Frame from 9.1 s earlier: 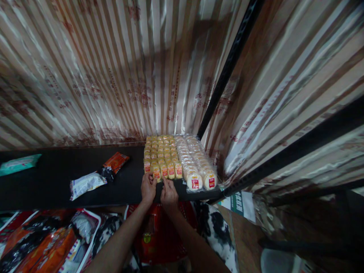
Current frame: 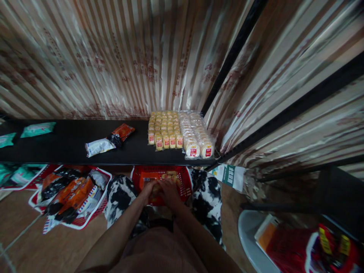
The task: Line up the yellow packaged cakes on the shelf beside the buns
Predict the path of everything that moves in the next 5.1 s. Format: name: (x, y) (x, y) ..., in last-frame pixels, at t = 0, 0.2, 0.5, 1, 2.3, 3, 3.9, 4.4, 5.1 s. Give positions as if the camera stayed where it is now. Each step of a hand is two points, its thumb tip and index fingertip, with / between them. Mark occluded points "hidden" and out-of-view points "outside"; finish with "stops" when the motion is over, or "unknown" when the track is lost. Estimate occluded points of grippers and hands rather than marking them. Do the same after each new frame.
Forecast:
yellow packaged cake: (157, 184) (156, 186) (157, 183) (160, 176) (154, 158) (151, 149) (153, 145) stops
right hand: (160, 192)/(157, 181) (159, 190)/(158, 181) (160, 185)/(160, 180) (162, 180)/(161, 176) (157, 161)/(155, 155) (164, 156)/(160, 145) stops

